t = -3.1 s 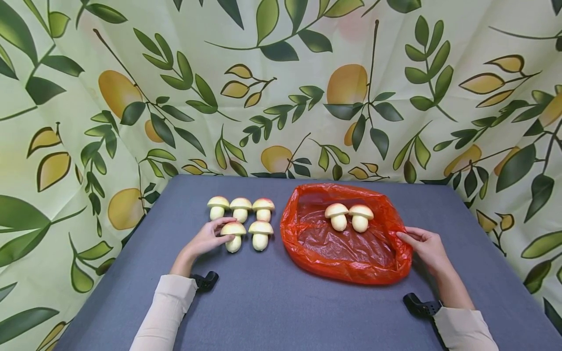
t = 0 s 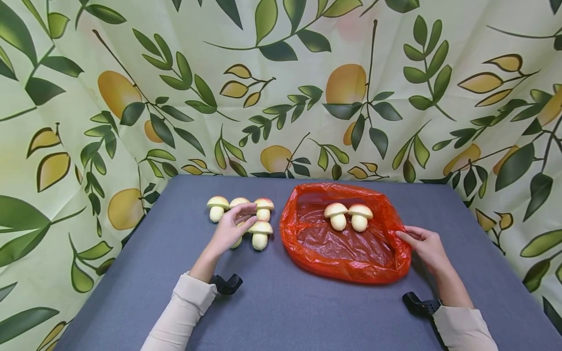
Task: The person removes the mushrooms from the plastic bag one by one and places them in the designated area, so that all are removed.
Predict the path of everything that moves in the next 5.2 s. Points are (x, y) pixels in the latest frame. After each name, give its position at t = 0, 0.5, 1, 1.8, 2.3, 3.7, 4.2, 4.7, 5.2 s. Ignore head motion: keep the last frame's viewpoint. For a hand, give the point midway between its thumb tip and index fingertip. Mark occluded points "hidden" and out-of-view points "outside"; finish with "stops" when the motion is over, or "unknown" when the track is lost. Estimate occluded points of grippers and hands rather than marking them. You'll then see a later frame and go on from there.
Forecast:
left hand: (258, 213) (274, 215) (290, 218) (313, 222) (328, 225) (336, 222) (344, 223) stops

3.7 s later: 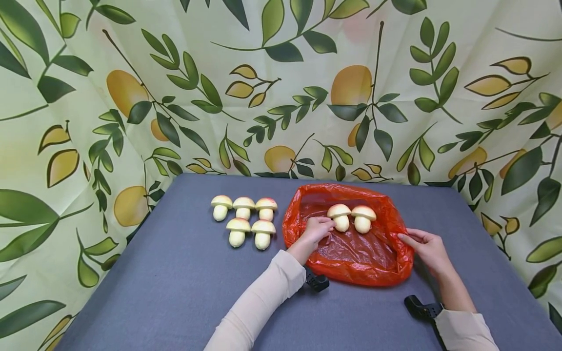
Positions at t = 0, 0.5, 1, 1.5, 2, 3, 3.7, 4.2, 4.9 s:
cream toy mushroom with reddish cap: (341, 216) (341, 216) (340, 216) (339, 217) (339, 217) (340, 216) (331, 215) (319, 218) (287, 213)
left hand: (339, 223) (347, 224) (346, 225) (345, 226) (346, 226) (345, 222) (336, 223) (322, 225) (288, 221)

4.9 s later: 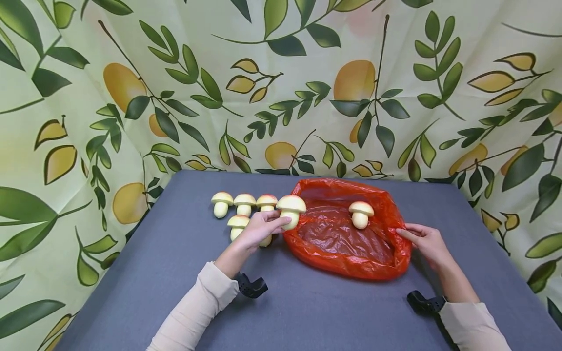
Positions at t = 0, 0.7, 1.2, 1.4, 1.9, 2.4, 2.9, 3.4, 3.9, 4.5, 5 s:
cream toy mushroom with reddish cap: (291, 211) (277, 211) (259, 209) (250, 207) (233, 204) (225, 210) (219, 216) (216, 221) (216, 227) stops
left hand: (291, 218) (273, 218) (254, 214) (244, 212) (227, 208) (218, 214) (212, 221) (211, 227) (211, 233) stops

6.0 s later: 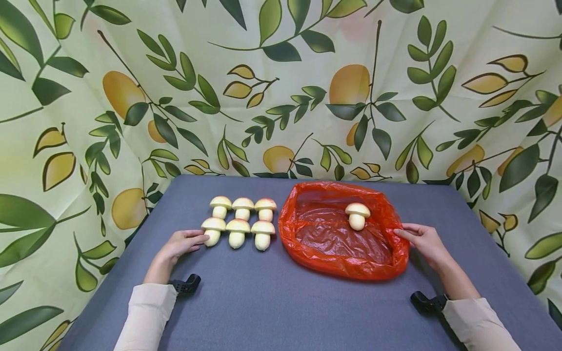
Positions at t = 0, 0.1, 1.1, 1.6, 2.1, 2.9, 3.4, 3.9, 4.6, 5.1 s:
left hand: (207, 237) (205, 237) (209, 224) (227, 221) (247, 219) (279, 216) (297, 220) (314, 223) (328, 220) (338, 220)

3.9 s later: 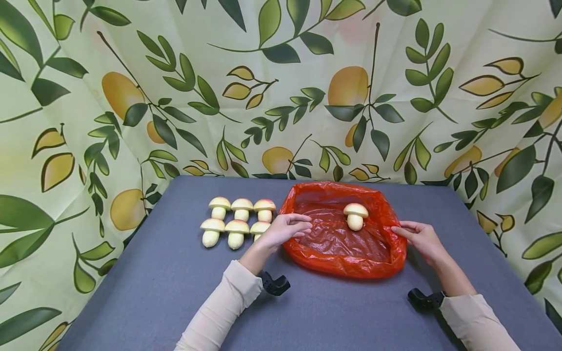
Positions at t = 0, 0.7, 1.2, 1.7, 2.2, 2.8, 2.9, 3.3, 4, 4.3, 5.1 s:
left hand: (313, 224) (327, 220) (337, 221) (348, 216) (350, 211) (355, 218) (356, 218) (361, 223) (360, 222) (360, 221) (370, 220)

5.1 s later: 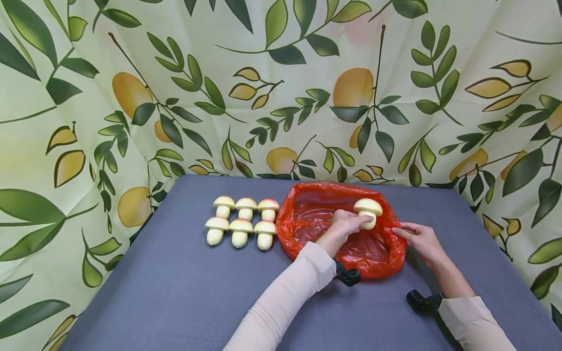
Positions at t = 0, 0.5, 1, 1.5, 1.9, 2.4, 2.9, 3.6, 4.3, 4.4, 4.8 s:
cream toy mushroom with reddish cap: (368, 213) (363, 216) (359, 217) (356, 217) (353, 217) (349, 221) (343, 227) (327, 233) (312, 239) (309, 240) (297, 240)
left hand: (373, 221) (369, 225) (364, 224) (361, 224) (356, 224) (350, 227) (342, 233) (324, 239) (311, 248) (307, 248) (297, 249)

